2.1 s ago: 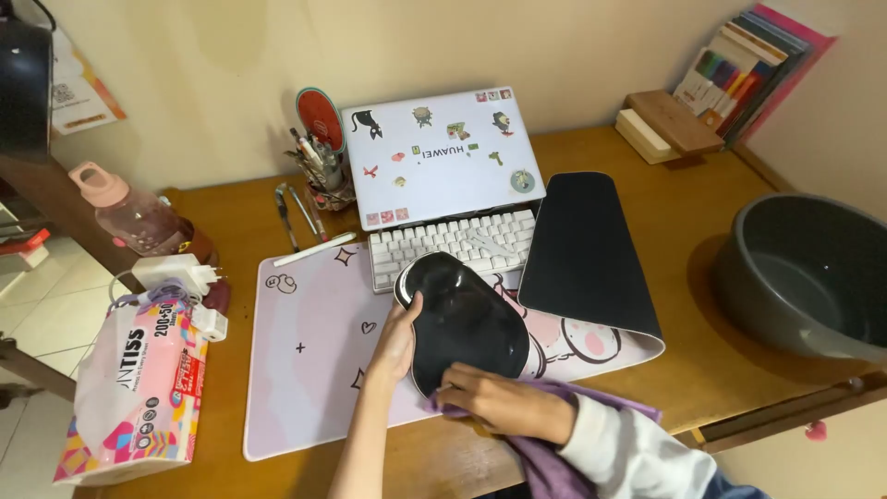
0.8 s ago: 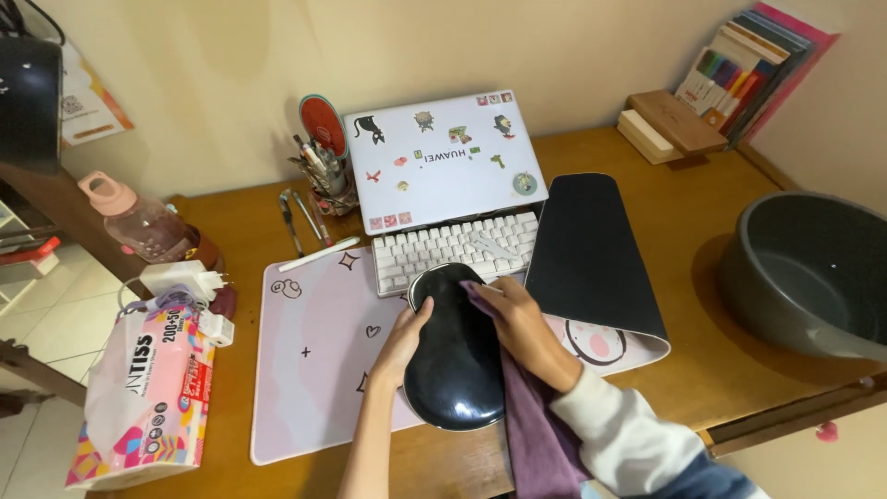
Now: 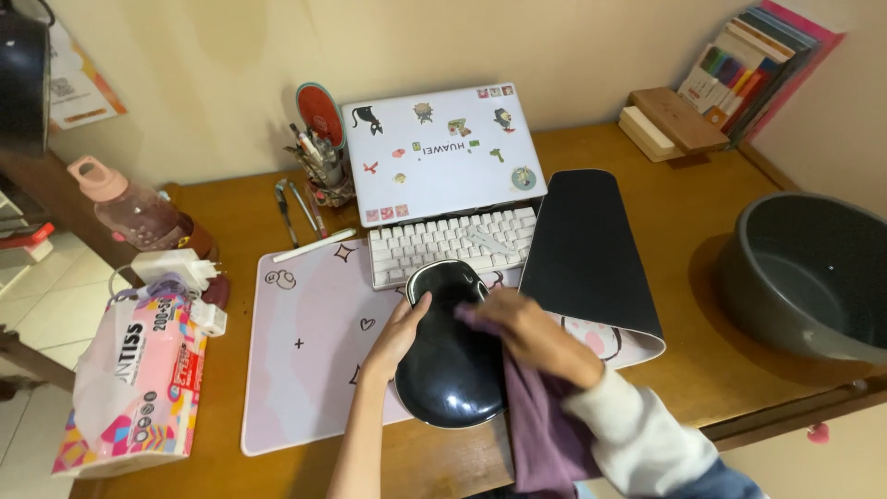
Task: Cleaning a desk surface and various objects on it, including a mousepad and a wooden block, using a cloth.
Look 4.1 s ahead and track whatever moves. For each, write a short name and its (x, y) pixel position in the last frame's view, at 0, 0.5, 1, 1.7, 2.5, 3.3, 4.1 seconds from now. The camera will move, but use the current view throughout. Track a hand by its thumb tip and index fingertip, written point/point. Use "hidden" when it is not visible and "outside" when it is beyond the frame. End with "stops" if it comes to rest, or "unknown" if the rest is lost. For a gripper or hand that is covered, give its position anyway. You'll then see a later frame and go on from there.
purple cloth: (541, 416) (549, 426) (544, 415) (560, 464) (535, 463) (503, 462) (469, 455)
right hand: (484, 323)/(465, 322) (509, 339)/(488, 347) (492, 301)/(473, 302) (540, 402)/(504, 410) (488, 401)/(471, 393) (467, 389)/(445, 387) (434, 379)/(417, 375)

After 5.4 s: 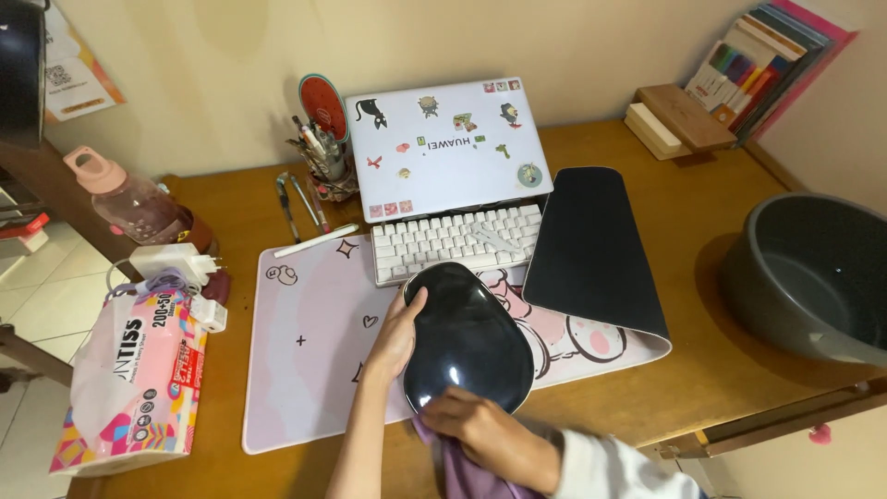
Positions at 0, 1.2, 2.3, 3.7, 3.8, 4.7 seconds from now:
purple cloth: (471, 471) (517, 475) (534, 448) (541, 454) (537, 434) (520, 454)
right hand: (444, 422)/(417, 430) (475, 455)/(466, 455) (489, 376)/(480, 382) (528, 375)/(493, 390) (520, 336)/(485, 312) (523, 393)/(507, 361)

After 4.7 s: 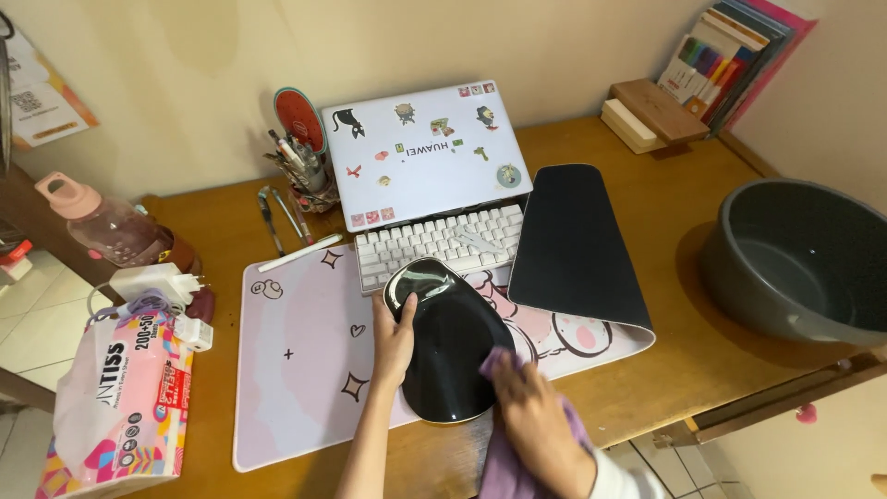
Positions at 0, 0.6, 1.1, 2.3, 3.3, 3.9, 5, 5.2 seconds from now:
small mousepad with wrist rest (pink front, black back): (448, 342) (411, 323) (442, 323) (455, 332) (430, 347) (429, 348) (427, 335) (428, 334)
purple cloth: (510, 455) (482, 404) (470, 411) (523, 434) (499, 410) (492, 400) (496, 388) (500, 381)
left hand: (410, 295)/(393, 276) (353, 289)/(384, 266) (357, 301)/(401, 258) (442, 294)/(402, 271) (419, 307)/(422, 297) (421, 304)/(422, 281) (409, 304)/(406, 286) (405, 302)/(401, 285)
right hand: (510, 393)/(493, 363) (478, 301)/(448, 275) (415, 326)/(417, 287) (470, 309)/(465, 290) (408, 309)/(397, 305) (407, 286)/(401, 280) (453, 257)/(448, 255) (456, 251)/(461, 248)

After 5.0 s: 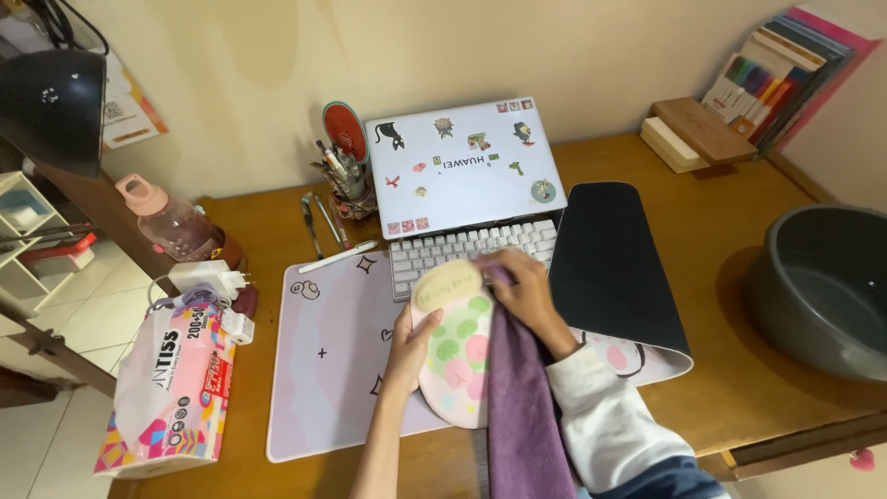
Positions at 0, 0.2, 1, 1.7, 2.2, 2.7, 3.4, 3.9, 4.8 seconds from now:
purple cloth: (521, 402) (526, 394) (533, 402) (530, 403) (525, 421) (521, 425) (519, 425) (514, 421) (522, 424)
left hand: (439, 313)/(436, 295) (434, 311)/(432, 294) (439, 314)/(436, 293) (439, 314)/(436, 292) (442, 315)/(443, 293) (409, 299)/(439, 297) (359, 304)/(429, 299) (364, 301)/(436, 292) (419, 296)/(441, 296)
right hand: (484, 269)/(479, 267) (488, 263)/(493, 261) (494, 251)/(489, 234) (485, 278)/(477, 270) (453, 296)/(440, 285) (438, 316)/(434, 307) (429, 347)/(418, 336) (429, 321)/(418, 305) (455, 328)/(437, 303)

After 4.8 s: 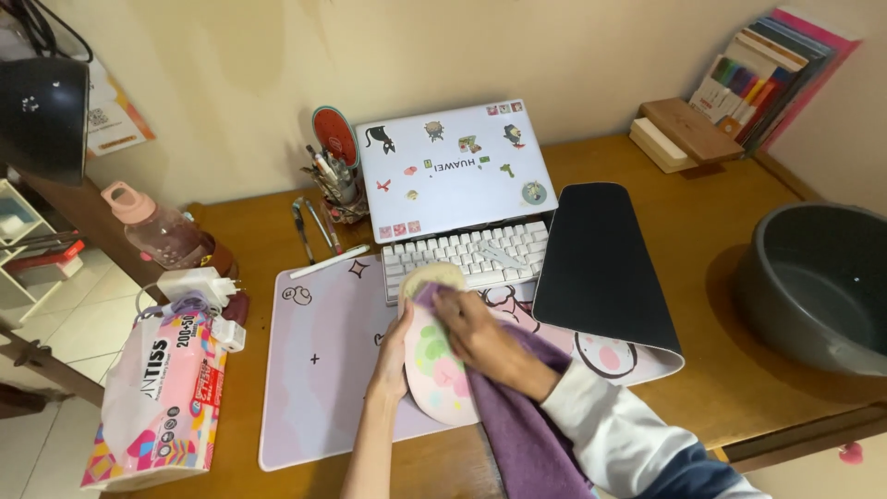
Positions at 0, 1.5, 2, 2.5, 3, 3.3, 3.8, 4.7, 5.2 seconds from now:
small mousepad with wrist rest (pink front, black back): (438, 352) (421, 289) (416, 295) (423, 313) (429, 320) (437, 327) (430, 315) stops
purple cloth: (518, 423) (491, 420) (493, 413) (499, 394) (502, 400) (501, 418) (499, 392) (488, 400) (490, 382)
left hand: (414, 297)/(436, 296) (364, 295)/(398, 272) (366, 301)/(399, 279) (325, 304)/(390, 284) (330, 300)/(405, 279) (423, 323)/(416, 306) (419, 313)/(396, 309) (410, 320)/(402, 312) (339, 303)/(400, 296)
right hand: (450, 328)/(432, 303) (434, 311)/(414, 291) (449, 296)/(437, 266) (478, 272)/(463, 251) (466, 276)/(449, 262) (422, 309)/(408, 296) (473, 268)/(465, 259) (432, 297)/(406, 278) (485, 256)/(468, 239)

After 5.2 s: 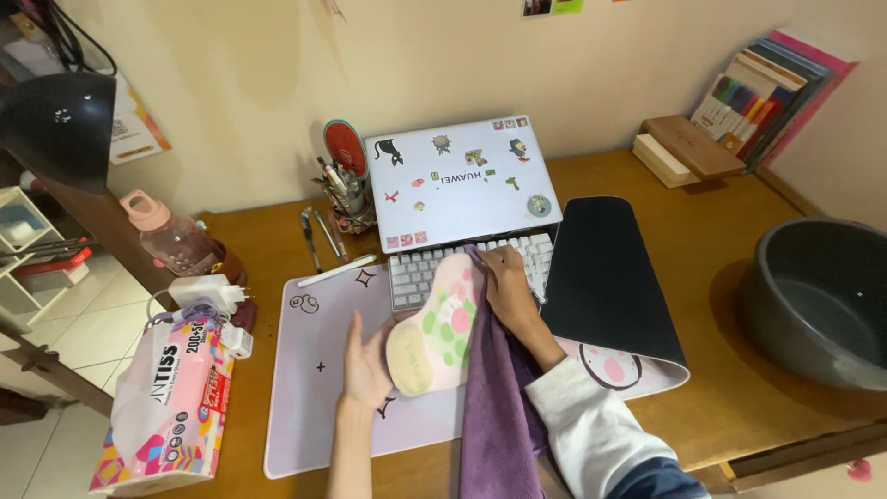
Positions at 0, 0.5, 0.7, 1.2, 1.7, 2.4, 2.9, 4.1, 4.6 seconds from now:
small mousepad with wrist rest (pink front, black back): (438, 330) (432, 354) (434, 357) (435, 357) (432, 356) (437, 345) (432, 329) stops
purple cloth: (496, 395) (505, 410) (505, 420) (508, 423) (509, 421) (513, 426) (517, 410) (517, 407) (511, 425)
left hand: (350, 313)/(408, 308) (438, 335)/(429, 298) (424, 337)/(423, 294) (421, 333)/(422, 294) (419, 329)/(420, 289) (412, 333)/(417, 296) (408, 319)/(404, 288) (411, 314)/(408, 284) (417, 315)/(416, 286)
right hand: (492, 270)/(476, 253) (469, 292)/(447, 277) (443, 325)/(426, 321) (442, 328)/(423, 316) (442, 323)/(417, 302) (431, 338)/(405, 323) (486, 297)/(471, 256) (488, 289)/(480, 270) (455, 297)/(443, 266)

